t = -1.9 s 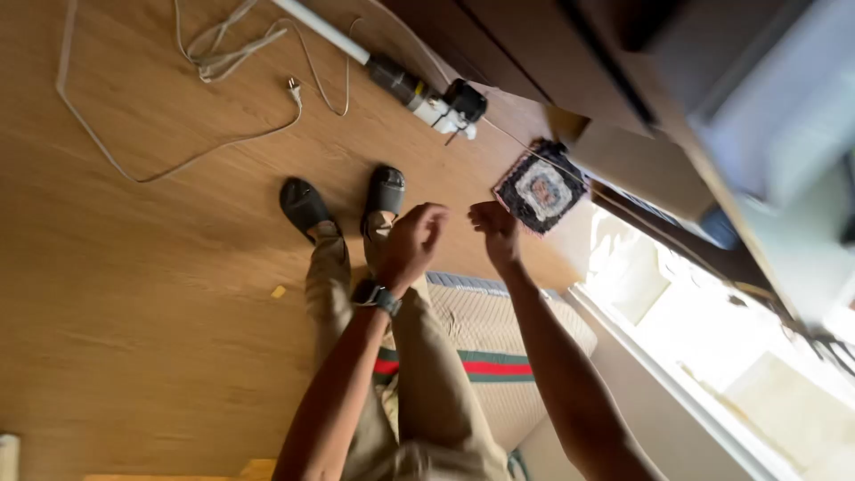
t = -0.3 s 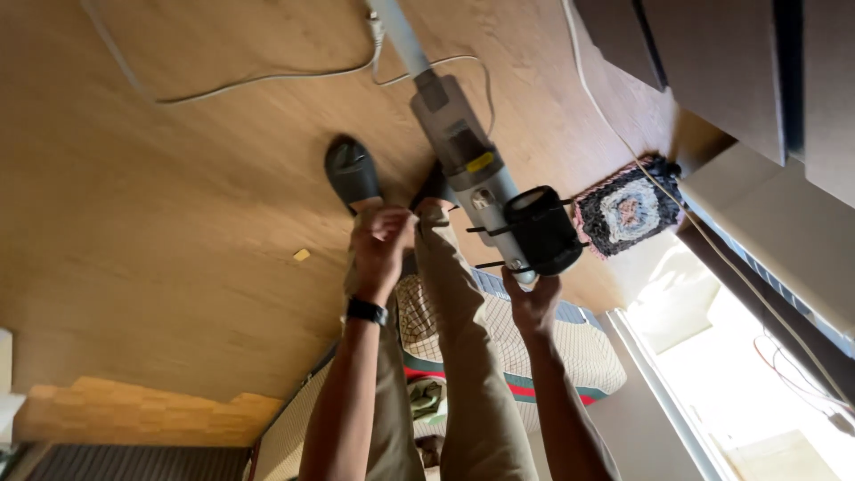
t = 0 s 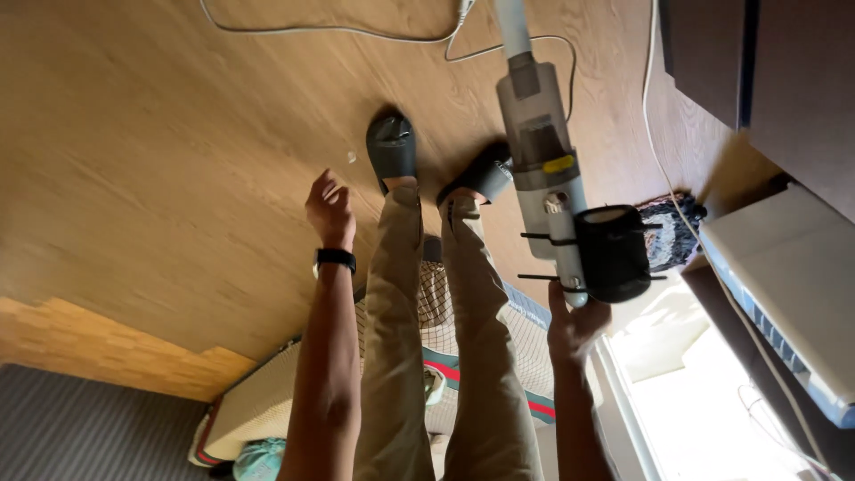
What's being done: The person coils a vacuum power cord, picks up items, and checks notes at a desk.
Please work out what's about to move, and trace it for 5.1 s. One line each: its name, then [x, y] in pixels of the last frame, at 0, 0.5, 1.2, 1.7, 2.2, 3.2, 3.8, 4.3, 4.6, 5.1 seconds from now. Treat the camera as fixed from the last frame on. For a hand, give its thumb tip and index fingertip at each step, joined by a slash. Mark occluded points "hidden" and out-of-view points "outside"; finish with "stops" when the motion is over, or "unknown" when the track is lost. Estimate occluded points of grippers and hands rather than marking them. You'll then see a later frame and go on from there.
white stick vacuum cleaner: [545, 160] [530, 135] [522, 145] outside hidden outside outside outside outside outside
grey power cord with plug: [441, 35] [441, 35] [442, 100] [447, 299] outside outside outside outside outside outside
left hand: [341, 185]/[331, 169] [455, 49]/[438, 33] [452, 136]/[438, 128] [453, 361]/[444, 353] outside outside outside outside outside outside
right hand: [551, 283]/[566, 272] [565, 330]/[596, 313] [543, 328]/[578, 305] outside/[672, 454] outside outside outside outside outside outside

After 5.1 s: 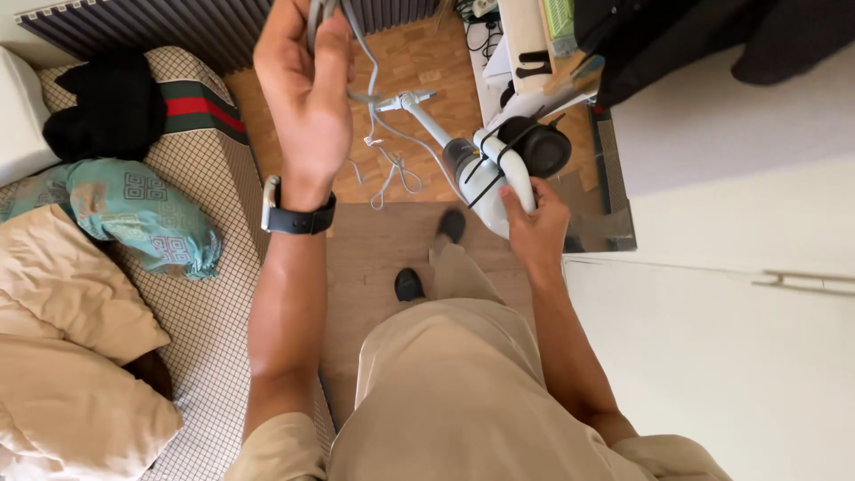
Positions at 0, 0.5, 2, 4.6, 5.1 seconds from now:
white stick vacuum cleaner: [468, 166] outside outside hidden outside
grey power cord with plug: [377, 134] outside outside outside outside
left hand: [336, 19]/[341, 44] outside outside outside outside
right hand: [504, 189]/[514, 184] [500, 2]/[508, 1] outside unknown

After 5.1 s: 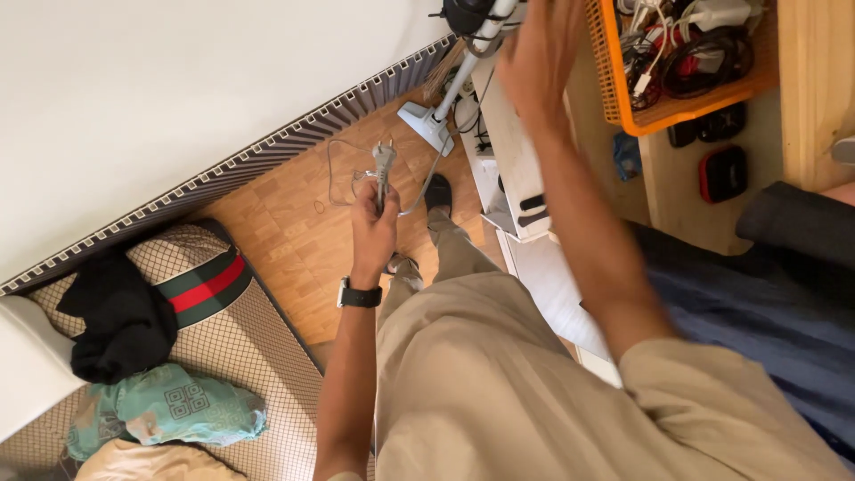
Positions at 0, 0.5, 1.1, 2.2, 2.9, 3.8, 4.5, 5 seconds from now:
grey power cord with plug: [377, 176] [402, 172] [382, 185] [323, 265] [360, 290] [256, 327] [334, 307] [331, 291]
left hand: [393, 196]/[393, 200] [430, 169]/[436, 175] [370, 195]/[379, 196] [218, 264]/[227, 254] [346, 320]/[360, 322] [96, 380]/[124, 358] [347, 311]/[338, 284] [346, 273]/[350, 265]
right hand: [514, 33]/outside [423, 198]/[421, 171] [448, 188]/[450, 183] [421, 283]/[420, 286] [387, 280]/[380, 285] [388, 310]/[373, 284] [360, 312]/[365, 289] [357, 303]/[355, 297]

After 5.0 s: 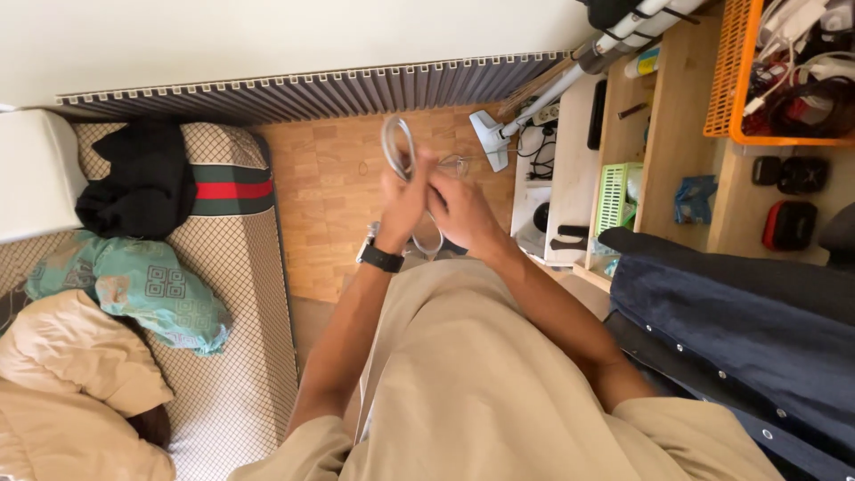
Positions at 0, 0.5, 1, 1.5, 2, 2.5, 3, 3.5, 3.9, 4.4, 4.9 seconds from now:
grey power cord with plug: [406, 167] [404, 157] [291, 128] [424, 187] [393, 179] [349, 148] [383, 189] [361, 191] [408, 190] [352, 170] [367, 180]
left hand: [428, 154]/[430, 156] [420, 147]/[427, 155] [277, 87]/[291, 76] [446, 208]/[458, 189] [419, 165]/[418, 163] [335, 117]/[354, 141] [411, 177]/[407, 177] [386, 192]/[389, 197] [432, 173]/[433, 166] [343, 131]/[370, 138] [407, 178]/[401, 158]
right hand: [426, 186]/[424, 182] [435, 184]/[431, 191] [457, 221]/[455, 226] [433, 196]/[438, 185] [445, 183]/[445, 183] [441, 197]/[445, 198] [413, 220]/[418, 207] [454, 190]/[461, 190] [410, 181]/[410, 184] [451, 211]/[454, 211] [434, 226]/[434, 221]

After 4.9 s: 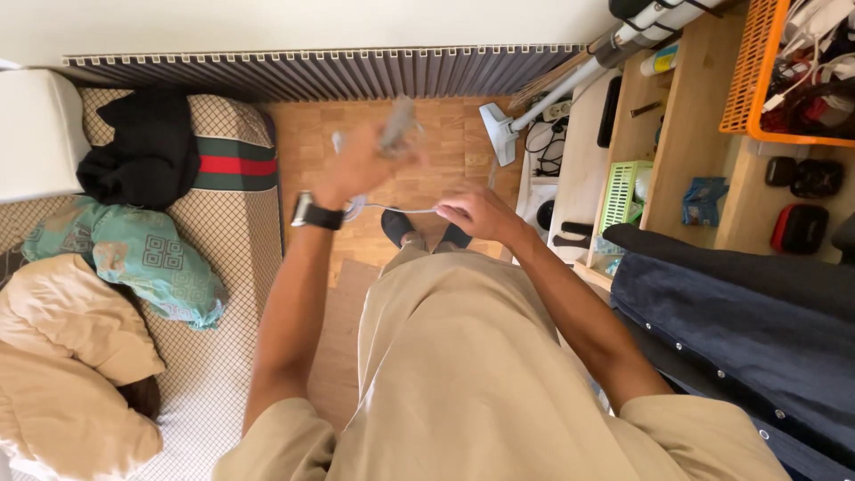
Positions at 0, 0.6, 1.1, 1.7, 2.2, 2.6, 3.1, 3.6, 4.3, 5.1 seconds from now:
grey power cord with plug: [377, 158] [389, 174] [427, 158] [287, 111] [196, 85] [313, 81] [429, 177] [370, 138] [264, 119] [423, 182]
left hand: [417, 157]/[412, 137] [410, 157]/[408, 171] [449, 135]/[454, 134] [272, 61]/[279, 75] [166, 25]/[181, 37] [319, 43]/[313, 50] [457, 203]/[454, 170] [379, 98]/[387, 90] [216, 78]/[235, 57] [450, 190]/[454, 143]
right hand: [440, 210]/[441, 205] [467, 185]/[469, 184] [441, 164]/[445, 165] [467, 202]/[473, 198] [489, 210]/[481, 203] [430, 215]/[428, 208] [450, 172]/[461, 168] [432, 185]/[467, 123] [423, 184]/[417, 176] [424, 191]/[452, 123]

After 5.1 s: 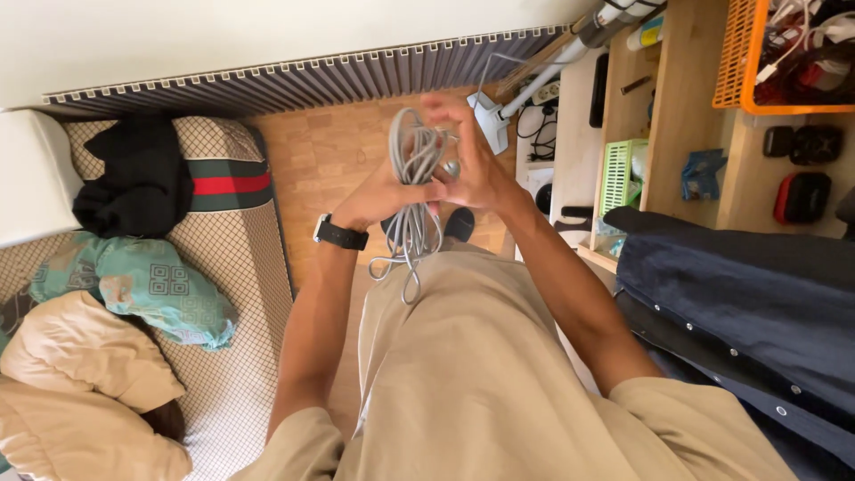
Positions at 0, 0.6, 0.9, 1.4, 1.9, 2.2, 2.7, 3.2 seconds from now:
grey power cord with plug: [414, 187] [398, 132] [402, 111] [444, 139] [499, 117] [497, 89] [480, 109] [496, 141]
left hand: [442, 193]/[442, 144] [403, 107]/[393, 104] [397, 73]/[385, 73] [471, 102]/[452, 80] [518, 108]/[520, 110] [514, 85]/[516, 81] [480, 88]/[477, 88] [475, 148]/[481, 118]
right hand: [417, 196]/[437, 125] [453, 149]/[447, 142] [506, 151]/[510, 139] [505, 140]/[500, 125] [547, 142]/[556, 121] [527, 101]/[547, 67] [489, 174]/[457, 167] [512, 130]/[512, 127]

